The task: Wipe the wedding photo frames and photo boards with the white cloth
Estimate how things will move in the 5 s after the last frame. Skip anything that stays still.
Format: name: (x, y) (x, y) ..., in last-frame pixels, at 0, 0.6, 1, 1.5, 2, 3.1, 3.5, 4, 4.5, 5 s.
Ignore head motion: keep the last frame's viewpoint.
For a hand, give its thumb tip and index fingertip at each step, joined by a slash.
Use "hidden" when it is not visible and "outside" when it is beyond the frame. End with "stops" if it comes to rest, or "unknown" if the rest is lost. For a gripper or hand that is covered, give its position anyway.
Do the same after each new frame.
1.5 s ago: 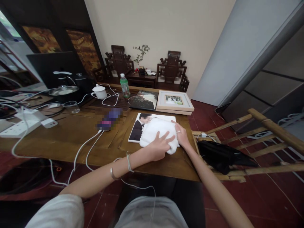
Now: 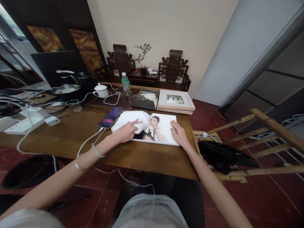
white cloth: (131, 123) (138, 120) (136, 117) (140, 127) (143, 118) (145, 110) (142, 135) (153, 119) (154, 118) (151, 136)
left hand: (131, 132)/(134, 135) (136, 127)/(139, 130) (136, 126)/(139, 129) (139, 138)/(142, 141) (144, 127)/(149, 128) (148, 115)/(149, 117) (144, 149)/(151, 149) (160, 125)/(161, 126) (162, 125)/(162, 125) (157, 148)/(162, 147)

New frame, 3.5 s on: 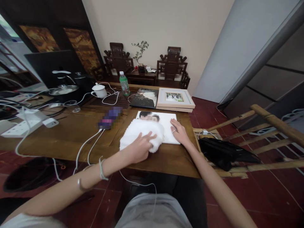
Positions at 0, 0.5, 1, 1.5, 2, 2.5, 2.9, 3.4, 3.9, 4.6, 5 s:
white cloth: (142, 135) (152, 118) (154, 117) (151, 135) (153, 115) (157, 137) (159, 128) (150, 124) (163, 113) (133, 122) (133, 130)
left hand: (144, 148)/(151, 148) (160, 123)/(160, 124) (162, 124)/(162, 124) (158, 147)/(162, 146) (159, 122)/(163, 121) (161, 150)/(167, 149) (166, 141)/(169, 142) (159, 130)/(160, 131) (174, 115)/(174, 116) (136, 132)/(140, 133) (135, 143)/(139, 145)
right hand: (172, 127)/(168, 121) (172, 127)/(168, 121) (172, 127)/(168, 121) (172, 127)/(168, 121) (172, 127)/(168, 121) (175, 122)/(172, 117) (175, 122)/(173, 116) (172, 127)/(168, 121) stops

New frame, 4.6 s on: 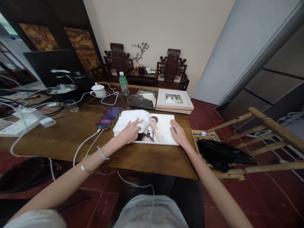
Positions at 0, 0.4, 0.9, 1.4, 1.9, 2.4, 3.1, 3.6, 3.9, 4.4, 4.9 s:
white cloth: (132, 123) (132, 131) (136, 114) (129, 143) (138, 117) (136, 128) (135, 113) (135, 132) (138, 135) (146, 111) (136, 138)
left hand: (134, 133)/(138, 134) (133, 143)/(138, 146) (141, 121)/(143, 122) (127, 161)/(133, 165) (141, 123)/(144, 125) (139, 139)/(143, 141) (139, 118)/(141, 120) (139, 144)/(143, 145) (140, 147)/(145, 150) (150, 116)/(151, 117) (135, 153)/(141, 156)

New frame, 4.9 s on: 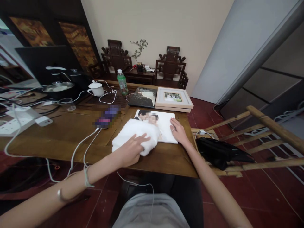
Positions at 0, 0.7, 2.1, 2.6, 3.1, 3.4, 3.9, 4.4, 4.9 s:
white cloth: (136, 137) (136, 113) (154, 121) (148, 131) (160, 124) (151, 139) (164, 112) (149, 120) (130, 131)
left hand: (135, 152)/(141, 155) (137, 119)/(140, 121) (159, 132)/(164, 131) (152, 143)/(157, 144) (167, 136)/(170, 136) (156, 153)/(163, 153) (174, 114)/(174, 116) unknown
right hand: (171, 126)/(168, 120) (172, 125)/(169, 120) (172, 126)/(168, 119) (171, 126)/(168, 120) (177, 121)/(174, 114) (173, 123)/(170, 118) (171, 126)/(168, 121) stops

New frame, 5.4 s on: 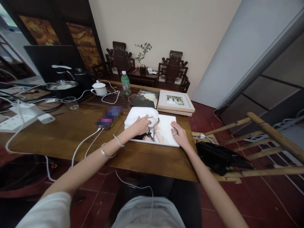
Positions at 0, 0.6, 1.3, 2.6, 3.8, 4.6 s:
white cloth: (141, 118) (136, 135) (148, 113) (151, 116) (158, 114) (151, 136)
left hand: (145, 126)/(149, 128) (134, 150)/(142, 152) (153, 117)/(154, 119) (155, 121)/(158, 122) (167, 117)/(167, 117) (156, 149)/(160, 150)

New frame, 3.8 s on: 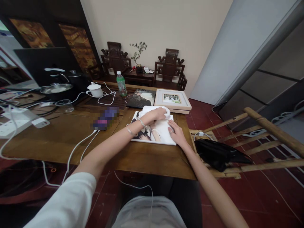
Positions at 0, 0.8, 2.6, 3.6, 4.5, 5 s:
white cloth: (154, 113) (147, 136) hidden (136, 127) (137, 137) hidden
left hand: (164, 116)/(164, 116) (152, 148)/(158, 149) unknown

